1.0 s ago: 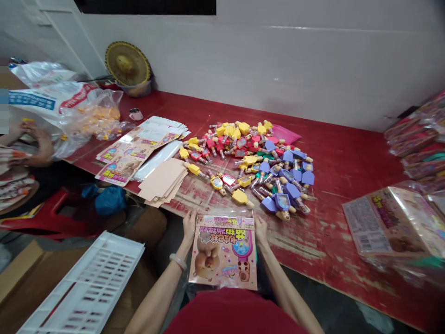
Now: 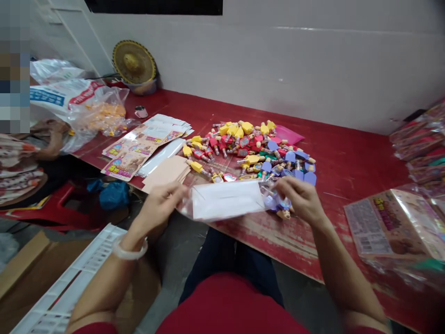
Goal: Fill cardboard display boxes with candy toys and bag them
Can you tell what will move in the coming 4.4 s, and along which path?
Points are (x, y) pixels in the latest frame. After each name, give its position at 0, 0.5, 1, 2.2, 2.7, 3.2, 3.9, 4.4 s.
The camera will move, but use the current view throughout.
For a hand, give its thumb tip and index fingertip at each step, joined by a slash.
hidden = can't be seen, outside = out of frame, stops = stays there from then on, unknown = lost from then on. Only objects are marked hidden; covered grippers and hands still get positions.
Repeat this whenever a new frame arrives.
clear plastic bag: (231, 200) (230, 214) (235, 221) (237, 221) (236, 222) (230, 225) (235, 228) (233, 235)
closed printed display box: (228, 199) (229, 202) (229, 202) (229, 202) (229, 202) (229, 202) (229, 202) (233, 218)
left hand: (190, 191)/(190, 202) (206, 247)/(205, 250) (192, 243)/(196, 256) (222, 260)/(214, 275) (217, 263)/(212, 276) (182, 247)/(179, 243) (192, 244)/(198, 244) (177, 230)/(180, 232)
right hand: (274, 185)/(270, 194) (269, 241)/(265, 246) (199, 254)/(197, 253) (225, 275)/(223, 271) (230, 281)/(228, 285) (335, 329)/(327, 314) (279, 247)/(273, 244) (286, 272)/(276, 259)

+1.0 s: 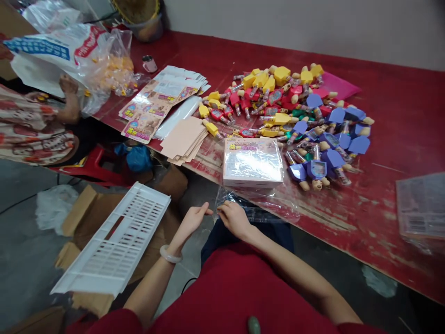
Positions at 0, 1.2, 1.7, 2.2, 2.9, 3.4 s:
clear plastic bag: (254, 186) (256, 186) (255, 187) (248, 189) (255, 192) (255, 199)
closed printed display box: (253, 162) (253, 162) (253, 162) (253, 162) (253, 162) (259, 181)
left hand: (210, 202)/(214, 213) (239, 219)/(230, 230) (234, 221)/(229, 231) (201, 204)/(197, 201) (211, 203)/(216, 203) (196, 189)/(199, 191)
right hand: (217, 212)/(215, 211) (242, 231)/(240, 228) (246, 237)/(244, 240) (345, 285)/(339, 273) (305, 215)/(298, 211) (314, 238)/(302, 226)

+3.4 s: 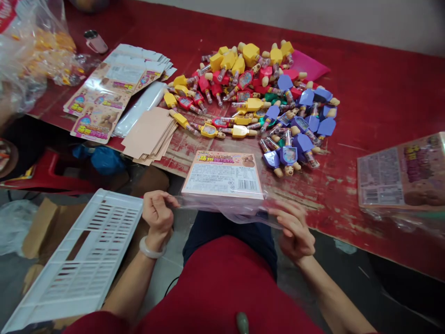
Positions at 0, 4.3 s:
folding display box with white-lined lid: (113, 96) outside
left hand: (157, 195)/(165, 196) (194, 94)/outside
right hand: (283, 229)/(273, 218) (405, 34)/outside

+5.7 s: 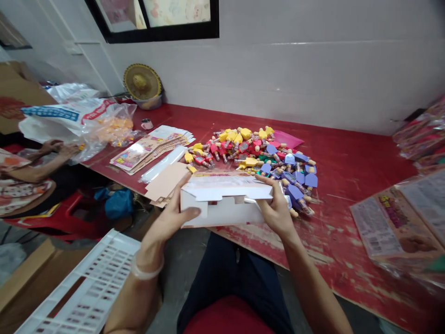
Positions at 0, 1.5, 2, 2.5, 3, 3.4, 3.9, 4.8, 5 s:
folding display box with white-lined lid: (226, 199) (209, 163) (237, 152) (241, 150) stops
pink cardboard insert: (167, 182) (167, 182) (167, 182) (167, 181) (211, 221) (226, 226) (237, 224) (240, 187) (242, 190)
left hand: (199, 203)/(188, 175) (241, 220)/(241, 211) (225, 190)/(227, 188) (178, 198)/(178, 199) (210, 222)/(194, 211) (222, 216)/(227, 227) (228, 227)/(223, 224) (224, 193)/(217, 186) (218, 191)/(218, 197)
right hand: (259, 191)/(257, 178) (259, 209)/(264, 202) (244, 214)/(243, 204) (234, 212)/(234, 206) (233, 218)/(231, 219) (238, 213)/(220, 220) (260, 207)/(267, 204) (268, 189)/(264, 188) (266, 187)/(267, 189)

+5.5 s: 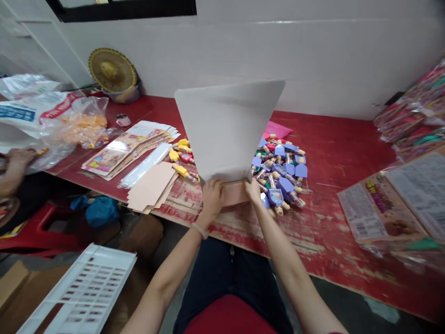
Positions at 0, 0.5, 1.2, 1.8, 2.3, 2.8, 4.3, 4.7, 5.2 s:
folding display box with white-lined lid: (227, 148) (225, 151) (88, 193) (78, 205) (88, 203) (95, 201) (160, 157) (158, 152) (156, 146)
pink cardboard insert: (233, 193) (233, 195) (177, 213) (173, 209) (175, 209) (176, 209) (175, 195) stops
yellow candy toy: hidden hidden hidden hidden (173, 157) (192, 169) (165, 191) (163, 187) (159, 185)
yellow candy toy: hidden hidden hidden hidden hidden hidden (226, 173) (226, 176) (216, 185)
yellow candy toy: hidden hidden (203, 178) (207, 182) (223, 201) (243, 226) stops
left hand: (220, 187)/(220, 182) (227, 198)/(227, 190) (177, 231)/(172, 218) (175, 226)/(168, 216) unknown
right hand: (243, 177)/(243, 179) (279, 207)/(287, 210) (203, 175)/(207, 168) (208, 188)/(210, 183) (163, 151)/(170, 137) (184, 172)/(185, 158) (227, 193)/(225, 189) (227, 190)/(228, 190) (212, 196)/(217, 196)

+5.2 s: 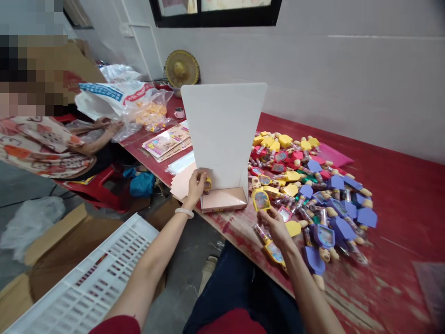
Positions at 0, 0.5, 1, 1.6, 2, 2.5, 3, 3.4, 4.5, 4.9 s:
folding display box with white-lined lid: (222, 148) (231, 153) (229, 145) (229, 145) (226, 149) (229, 150) (228, 150) (229, 149) (198, 150) (196, 150)
pink cardboard insert: (225, 199) (225, 199) (225, 199) (225, 199) (225, 199) (225, 199) (225, 199) (225, 199) (241, 202) (244, 202)
yellow candy toy: (207, 183) (208, 186) (207, 188) (209, 185) (210, 187) (215, 188) (212, 188) (213, 188) (208, 195) (209, 195)
yellow candy toy: (261, 200) (220, 192) (220, 188) (216, 191) (213, 195) (216, 194) (214, 192) (215, 194) (208, 202) (208, 202)
yellow candy toy: hidden (263, 181) (263, 181) (263, 181) (263, 181) (269, 183) (224, 200) (218, 209) (211, 210) (211, 210)
red candy toy: hidden (283, 215) (283, 215) (283, 215) (283, 215) (283, 215) (283, 215) (283, 215) (262, 193) (262, 202)
left hand: (203, 172)/(205, 173) (211, 180)/(211, 181) (211, 180)/(210, 180) (218, 182)/(210, 178) (214, 183)/(218, 185) (211, 179)/(217, 180) (211, 179)/(216, 178) (211, 180)/(216, 178) (202, 192)/(205, 189) (202, 190)/(205, 188)
right hand: (258, 212)/(260, 212) (218, 200)/(220, 195) (215, 201)/(221, 199) (211, 204)/(221, 191) (210, 204)/(213, 193) (268, 190)/(269, 185) (224, 203)/(223, 199) (220, 211)/(216, 204) (257, 197)/(257, 190) (278, 195)/(277, 191)

